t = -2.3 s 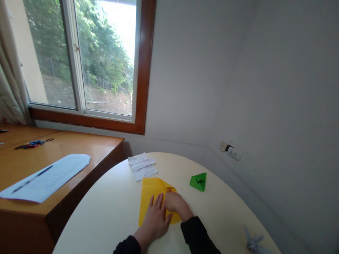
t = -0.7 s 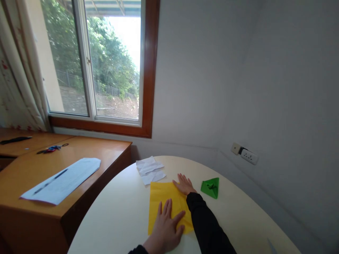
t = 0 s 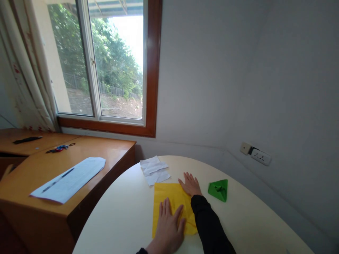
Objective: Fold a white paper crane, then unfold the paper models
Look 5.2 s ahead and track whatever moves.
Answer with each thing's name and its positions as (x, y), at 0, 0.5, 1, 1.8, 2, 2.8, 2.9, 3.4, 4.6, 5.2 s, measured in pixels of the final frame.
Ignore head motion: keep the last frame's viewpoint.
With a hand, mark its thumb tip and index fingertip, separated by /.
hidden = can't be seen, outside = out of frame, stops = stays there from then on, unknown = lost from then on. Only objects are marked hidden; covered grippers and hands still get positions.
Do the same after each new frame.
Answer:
yellow paper sheet: (173, 207) (172, 206) (173, 206) (172, 204) (173, 203) (172, 202) (172, 203) (165, 204) (163, 206) (162, 209)
left hand: (184, 217)/(181, 205) (184, 216)/(181, 207) (185, 217)/(183, 207) (183, 217)/(177, 202) (183, 216)/(177, 201) (180, 218)/(176, 199) (179, 218)/(176, 198) (174, 215)/(174, 196) (175, 207)/(172, 191) (178, 219)/(177, 202)

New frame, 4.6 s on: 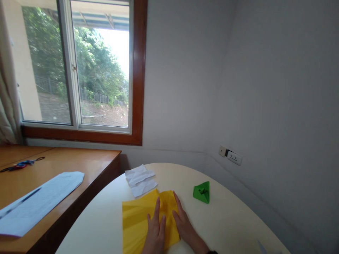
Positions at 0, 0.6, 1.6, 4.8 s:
yellow paper sheet: (148, 219) (148, 222) (147, 226) (145, 223)
left hand: (161, 217)/(158, 201) (165, 230)/(163, 211) (168, 230)/(166, 216) (171, 231)/(173, 216)
right hand: (173, 211)/(173, 193) (179, 213)/(179, 191) (174, 212)/(167, 205) (147, 224)/(153, 208)

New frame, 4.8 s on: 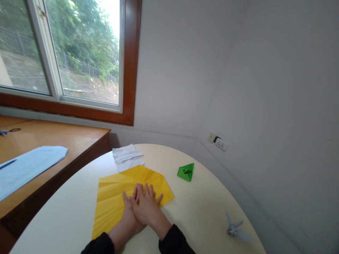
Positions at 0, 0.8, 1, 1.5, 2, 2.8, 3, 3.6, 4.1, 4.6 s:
yellow paper sheet: (129, 195) (128, 195) (129, 196) (129, 196) (128, 197) (131, 196) (133, 195) (134, 196) (135, 199) (135, 203)
left hand: (153, 203)/(157, 191) (149, 210)/(153, 191) (151, 208)/(153, 191) (151, 208)/(151, 190) (152, 208)/(152, 191) (154, 206)/(153, 194) (150, 204)/(151, 195) (114, 205)/(114, 191) (118, 193)/(115, 182) (146, 200)/(145, 187)
right hand: (130, 197)/(138, 184) (140, 192)/(149, 184) (142, 190)/(150, 182) (145, 187)/(151, 181) (144, 186)/(146, 182) (148, 179)/(150, 172) (148, 179)/(149, 172) (148, 179)/(150, 172) (148, 183)/(151, 174) (149, 190)/(151, 179)

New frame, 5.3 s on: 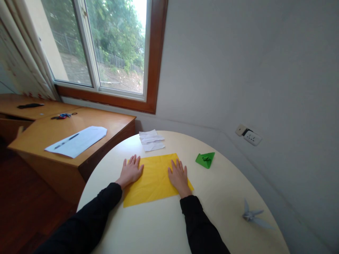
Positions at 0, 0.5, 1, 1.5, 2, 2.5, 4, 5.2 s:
right hand: (170, 168)/(173, 160) (144, 178)/(144, 167) (170, 167)/(171, 160) unknown

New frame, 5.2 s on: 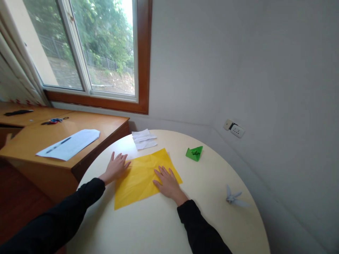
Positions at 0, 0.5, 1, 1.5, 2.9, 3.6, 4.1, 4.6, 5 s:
yellow paper sheet: (146, 176) (136, 189) (136, 156) hidden (139, 154) stops
left hand: (129, 162)/(128, 157) (137, 168)/(134, 167) (132, 141)/(129, 142) unknown
right hand: (153, 182)/(154, 171) (150, 190)/(149, 175) (152, 187)/(150, 175) (152, 187)/(150, 175) (153, 185)/(151, 175) (174, 172)/(169, 168) (181, 175)/(177, 171) (195, 179)/(191, 176) (218, 191)/(221, 183)

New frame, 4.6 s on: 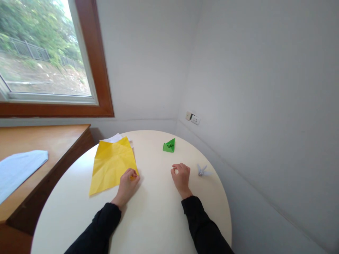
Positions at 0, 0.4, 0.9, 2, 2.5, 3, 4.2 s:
white paper crane: (201, 171) (201, 171) (171, 167) (142, 170) (144, 173) stops
left hand: (137, 175)/(135, 179) (136, 171)/(133, 177) (135, 169)/(131, 175) (138, 172)/(140, 170) (140, 172)/(139, 171) (142, 174)/(143, 172) (144, 177)/(143, 178)
right hand: (175, 168)/(172, 167) (193, 171)/(193, 164) (171, 172)/(165, 162) (147, 179)/(146, 172) (146, 177)/(144, 173) (146, 177)/(146, 169) (151, 172)/(152, 169)

